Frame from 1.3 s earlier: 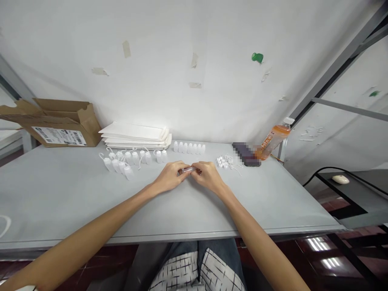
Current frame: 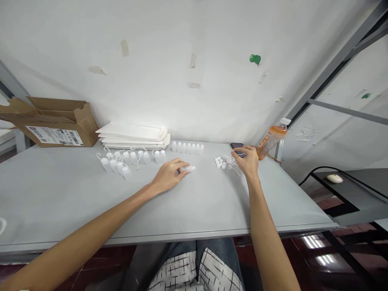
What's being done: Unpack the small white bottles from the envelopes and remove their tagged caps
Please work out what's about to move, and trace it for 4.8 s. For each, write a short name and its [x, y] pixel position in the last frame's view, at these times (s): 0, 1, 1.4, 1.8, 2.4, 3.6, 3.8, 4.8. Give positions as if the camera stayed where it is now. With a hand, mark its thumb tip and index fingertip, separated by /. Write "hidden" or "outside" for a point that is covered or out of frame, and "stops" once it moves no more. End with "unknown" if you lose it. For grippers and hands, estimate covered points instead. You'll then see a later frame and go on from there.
small white bottle: [189, 169] [189, 169] [189, 164] [187, 163] [212, 159] [209, 149] [210, 149] [206, 150]
left hand: [189, 170]/[191, 168] [190, 171]/[191, 169] [188, 166]/[189, 163] [188, 165]/[188, 162] [192, 175]/[188, 170] [188, 171]/[186, 173] [181, 158]/[180, 163] [149, 131]/[151, 139]
right hand: [233, 152]/[232, 150] [235, 152]/[233, 152] [201, 157]/[200, 160] [189, 163]/[189, 165] [212, 156]/[211, 157] [209, 154]/[209, 146] [210, 149]/[209, 143] [167, 149]/[165, 152]

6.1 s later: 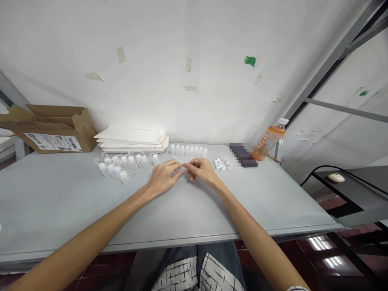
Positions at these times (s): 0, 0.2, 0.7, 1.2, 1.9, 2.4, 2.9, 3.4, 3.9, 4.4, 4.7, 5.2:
left hand: [183, 169]/[184, 168] [184, 169]/[184, 169] [183, 170]/[186, 171] [185, 170]/[185, 173] [187, 170]/[186, 175] [184, 173]/[184, 173] [183, 173]/[184, 174] [185, 172]/[186, 171] stops
right hand: [183, 163]/[186, 170] [183, 164]/[184, 169] [183, 165]/[184, 169] [183, 165]/[184, 170] [185, 164]/[186, 170] [183, 169]/[187, 175] [184, 172]/[187, 173] [186, 170]/[188, 172] [185, 170]/[186, 172] [187, 169]/[187, 168] [186, 166]/[188, 170] [188, 169]/[188, 169]

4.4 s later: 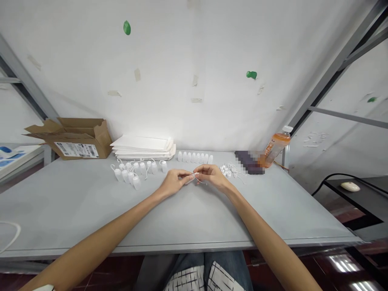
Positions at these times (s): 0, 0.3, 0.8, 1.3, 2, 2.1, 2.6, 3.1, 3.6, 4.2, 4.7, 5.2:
small white cap: [195, 175] [194, 175] [195, 176] [194, 177] [195, 177] [195, 176] [223, 162] [225, 174] stops
right hand: [195, 175]/[195, 174] [194, 172]/[195, 176] [195, 175]/[195, 175] [196, 176]/[196, 176] [196, 175]/[196, 177] [196, 175]/[196, 176] [223, 162]/[224, 165] [226, 174]/[229, 176] [230, 176]/[227, 177] [227, 165]/[227, 169] [203, 177]/[202, 178] [206, 175]/[206, 179]

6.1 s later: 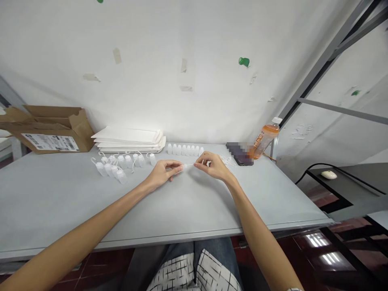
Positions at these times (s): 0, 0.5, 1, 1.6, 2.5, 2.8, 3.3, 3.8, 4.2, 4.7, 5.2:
small white bottle: [181, 168] [182, 170] [180, 167] [182, 171] [182, 171] [182, 171] [180, 166] [179, 163] [179, 159] [213, 146] [204, 152]
thin white string: [190, 165] [188, 169] [196, 163] [225, 159] [228, 167] [230, 166] hidden hidden hidden hidden hidden
left hand: [185, 168]/[184, 169] [186, 171]/[184, 170] [185, 167]/[182, 167] [187, 172]/[184, 171] [186, 172]/[184, 172] [187, 172]/[184, 172] [183, 166]/[183, 166] [183, 167]/[181, 159] [181, 163]/[179, 158] [181, 165]/[182, 168] [181, 166]/[182, 170]
right hand: [194, 165]/[195, 167] [190, 169]/[190, 173] [200, 158]/[199, 162] [227, 155]/[226, 156] [230, 166]/[229, 166] [230, 162]/[231, 163] [191, 160]/[191, 164] [182, 164]/[183, 164] [184, 157]/[185, 157] [215, 144]/[214, 142] [208, 153]/[205, 148]

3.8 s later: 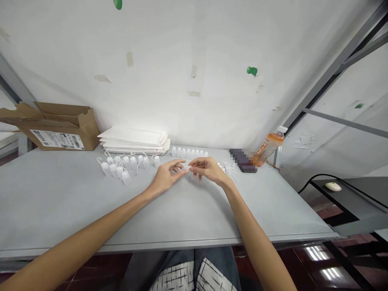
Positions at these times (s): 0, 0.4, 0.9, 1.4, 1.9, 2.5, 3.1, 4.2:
small white bottle: [186, 167] [186, 164] [219, 151] [209, 157] stops
small white bottle: [158, 162] [158, 162] [158, 162] [158, 162] [158, 162] [158, 162] [158, 162] [181, 171]
small white cap with string: [157, 158] [157, 158] [157, 158] [157, 158] [157, 158] [157, 158] [157, 158] [185, 169]
left hand: [189, 171]/[186, 163] [187, 167]/[185, 161] [186, 169]/[187, 172] [187, 169]/[186, 174] [187, 170]/[186, 175] [182, 166]/[183, 169] [142, 134]/[146, 139] [184, 173]/[185, 170]
right hand: [189, 169]/[189, 168] [191, 161]/[191, 161] [221, 149]/[220, 147] [213, 158]/[210, 153] [210, 161]/[208, 153] [207, 158]/[210, 147] [160, 156]/[160, 152] [188, 166]/[186, 169]

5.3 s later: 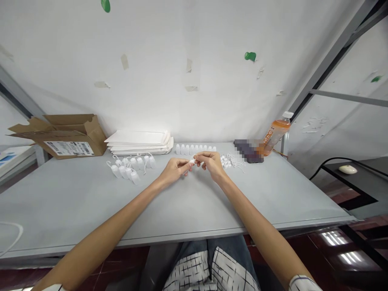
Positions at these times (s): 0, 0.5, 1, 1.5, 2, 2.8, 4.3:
left hand: [196, 163]/[193, 172] [192, 165]/[190, 170] [190, 162]/[190, 162] [192, 167]/[190, 160] [191, 164]/[190, 162] [190, 160]/[189, 170] [191, 162]/[191, 172]
right hand: [196, 157]/[195, 160] [198, 156]/[197, 158] [195, 154]/[197, 160] [190, 161]/[190, 165] [190, 159]/[191, 166] [192, 165]/[188, 162] [219, 155]/[221, 159]

